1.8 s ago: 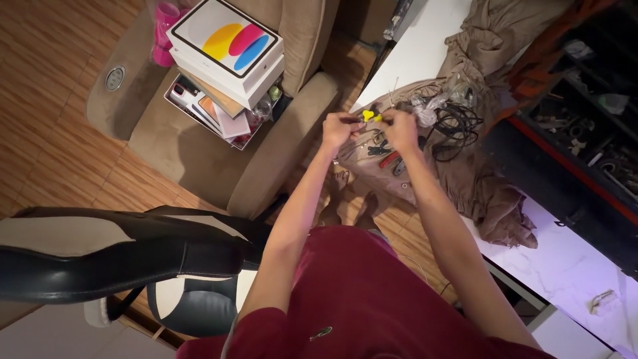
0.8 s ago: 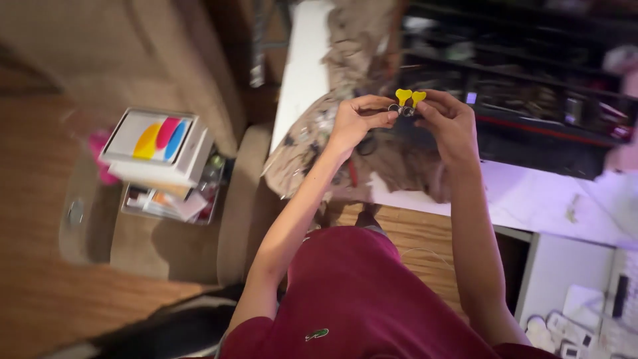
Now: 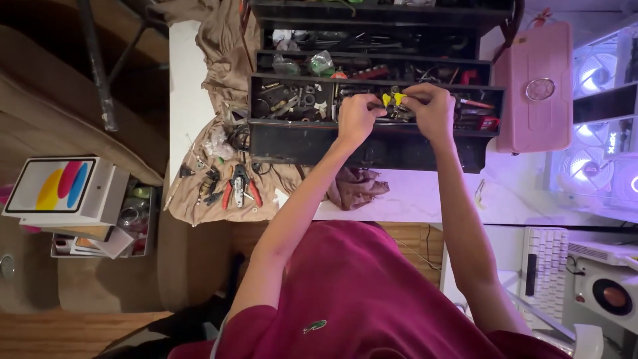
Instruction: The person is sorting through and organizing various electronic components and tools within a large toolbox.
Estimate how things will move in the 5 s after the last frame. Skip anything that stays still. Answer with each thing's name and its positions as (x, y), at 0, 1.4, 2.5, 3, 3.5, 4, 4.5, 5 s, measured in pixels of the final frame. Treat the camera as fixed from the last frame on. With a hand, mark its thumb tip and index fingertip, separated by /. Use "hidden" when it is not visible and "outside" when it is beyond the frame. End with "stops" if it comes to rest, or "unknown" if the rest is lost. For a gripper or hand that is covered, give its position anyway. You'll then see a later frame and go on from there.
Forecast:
grey metal bracket: hidden hidden (317, 111) (291, 94) (231, 134) (210, 211) (220, 217) hidden
dark ring washer: hidden hidden (319, 98) (324, 93) (246, 131) (216, 208) (224, 208) hidden
left hand: (384, 111)/(381, 103) (292, 108)/(291, 102) (303, 118)/(299, 110) (285, 91)/(286, 91) (223, 137)/(223, 125) (204, 213)/(199, 209) (220, 219)/(219, 219) (219, 165)/(215, 161)
right hand: (404, 100)/(407, 91) (339, 95)/(340, 88) (317, 108)/(319, 91) (327, 94)/(328, 84) (251, 128)/(246, 120) (217, 212)/(213, 204) (223, 206)/(224, 200) (237, 169)/(233, 162)

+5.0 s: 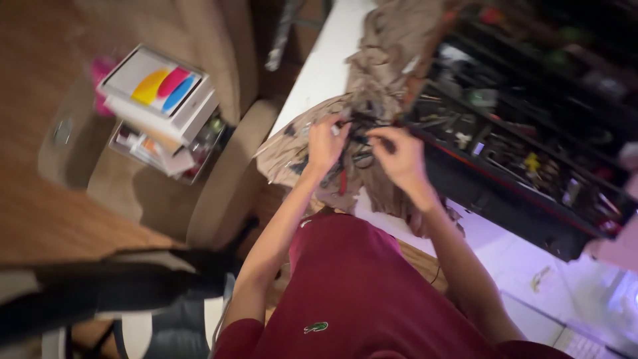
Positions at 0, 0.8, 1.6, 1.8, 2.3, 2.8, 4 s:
black switch with metal tabs: hidden hidden hidden hidden hidden (446, 108) (438, 87)
left hand: (345, 126)/(342, 120) (421, 121)/(428, 110) (421, 111)/(430, 102) (423, 111)/(432, 104) (424, 116)/(430, 109) (435, 116)/(437, 103) (428, 84)/(433, 78)
right hand: (372, 140)/(372, 132) (452, 136)/(451, 123) (447, 122)/(444, 107) (452, 120)/(449, 104) (446, 128)/(444, 114) (455, 121)/(458, 104) (457, 98)/(453, 87)

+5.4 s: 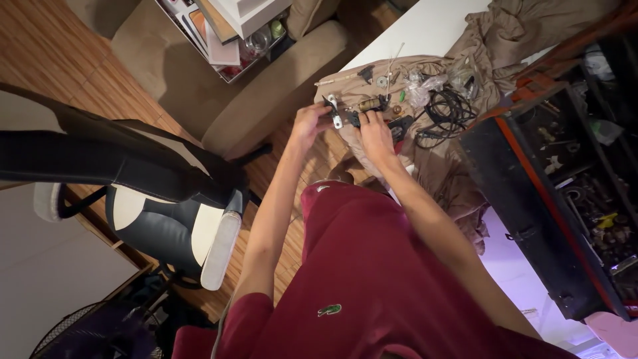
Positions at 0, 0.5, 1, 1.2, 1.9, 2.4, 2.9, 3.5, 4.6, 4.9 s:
black plastic part: (397, 130) (367, 115) (356, 123) (357, 125) (370, 94) (364, 88) (431, 147) (442, 158) (482, 187) (482, 187)
small brown rag: (467, 209) (467, 209) (467, 209) (467, 209) (467, 209) (467, 209) (467, 209) (484, 210) (473, 237) (473, 237)
left hand: (326, 107)/(332, 105) (332, 113)/(336, 113) (335, 115)/(339, 115) (337, 115)/(340, 115) (349, 92)/(353, 94) (358, 89)/(358, 94) (437, 141)/(437, 140) (454, 159)/(447, 156) (526, 110)/(527, 101) (534, 117)/(555, 121)
right hand: (355, 131)/(360, 116) (373, 119)/(378, 112) (355, 128)/(360, 116) (359, 130)/(361, 118) (378, 95)/(378, 92) (369, 86)/(370, 81) (437, 151)/(442, 145) (458, 193)/(464, 180) (516, 197)/(519, 188) (574, 158)/(583, 145)

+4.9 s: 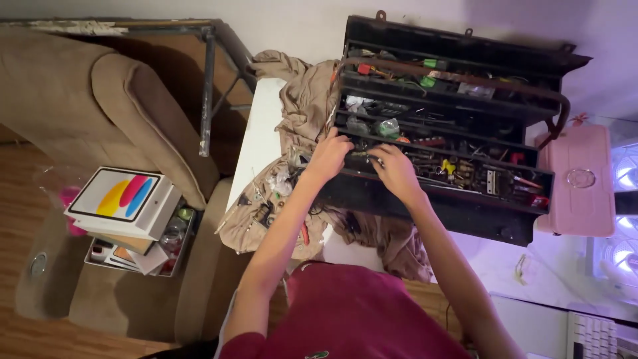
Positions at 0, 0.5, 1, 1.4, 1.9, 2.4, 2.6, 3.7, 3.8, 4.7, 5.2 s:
small brown rag: (407, 251) (407, 251) (407, 251) (407, 251) (390, 234) (429, 181) (419, 188) (430, 241) (429, 242) (397, 242) (397, 242)
metal tool bit: hidden hidden hidden (502, 162) (447, 152) hidden hidden (464, 154) (463, 152) hidden hidden
left hand: (338, 157)/(350, 149) (366, 148)/(372, 134) (462, 166)/(465, 148) (489, 169)/(495, 152) (433, 163)/(435, 144) (433, 200)/(434, 177) (421, 184)/(418, 175) (465, 166)/(466, 159) (459, 164)/(461, 161) (317, 144)/(321, 134) (325, 141)/(328, 135)
right hand: (373, 162)/(370, 152) (381, 152)/(381, 139) (492, 175)/(507, 168) (510, 190)/(538, 186) (415, 239)/(413, 228) (447, 165)/(438, 163) (444, 172)/(445, 169) (455, 226)/(454, 220) (453, 225)/(452, 219) (375, 180)/(372, 173) (347, 139)/(346, 131)

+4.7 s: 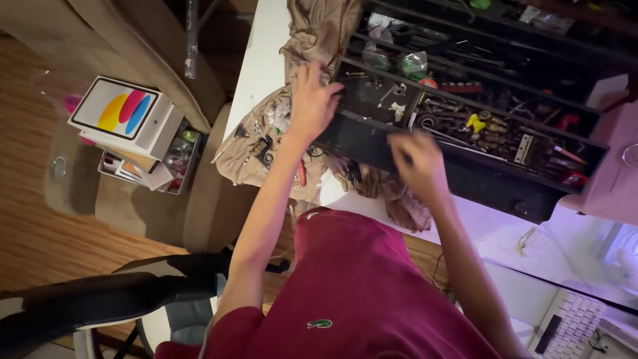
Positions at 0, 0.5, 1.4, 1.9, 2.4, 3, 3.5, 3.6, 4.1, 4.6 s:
left hand: (334, 98)/(339, 86) (344, 94)/(348, 87) (293, 98)/(291, 94) (248, 168)/(246, 167) (268, 167)/(268, 165) (321, 116)/(319, 106) (365, 109)/(370, 105) (365, 109)/(370, 104) (363, 107)/(372, 96) (358, 86)/(359, 71)
right hand: (396, 150)/(393, 142) (370, 94)/(371, 83) (375, 99)/(378, 91) (278, 178)/(278, 171) (304, 188)/(307, 179) (352, 170)/(349, 162) (393, 114)/(398, 103) (393, 117)/(396, 104) (403, 117)/(405, 106) (394, 111)/(395, 100)

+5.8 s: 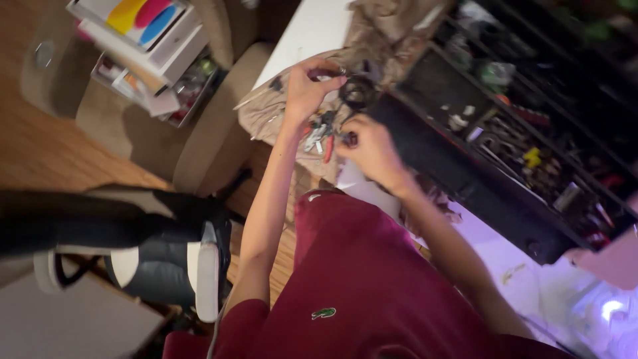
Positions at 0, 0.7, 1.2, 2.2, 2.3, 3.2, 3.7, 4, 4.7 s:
small brown rag: (437, 207) (437, 207) (437, 207) (410, 195) (434, 188) (491, 211) (472, 226) (485, 222) (475, 220)
small dark metal piece: hidden hidden (347, 105) (424, 144) (442, 148) (501, 201) (479, 200) (480, 205) hidden
left hand: (344, 78)/(339, 68) (300, 132)/(299, 121) (358, 100)/(358, 89) (410, 158)/(418, 147) (428, 158)/(434, 145) (499, 205)/(506, 188) (487, 206)/(494, 190) (489, 221)/(498, 208) (468, 191)/(477, 184)
right hand: (339, 145)/(343, 132) (345, 135)/(340, 125) (434, 97)/(439, 86) (414, 182)/(422, 175) (441, 182)/(441, 174) (510, 204)/(520, 193) (491, 215)/(504, 193) (504, 207)/(501, 210) (512, 201)/(512, 194)

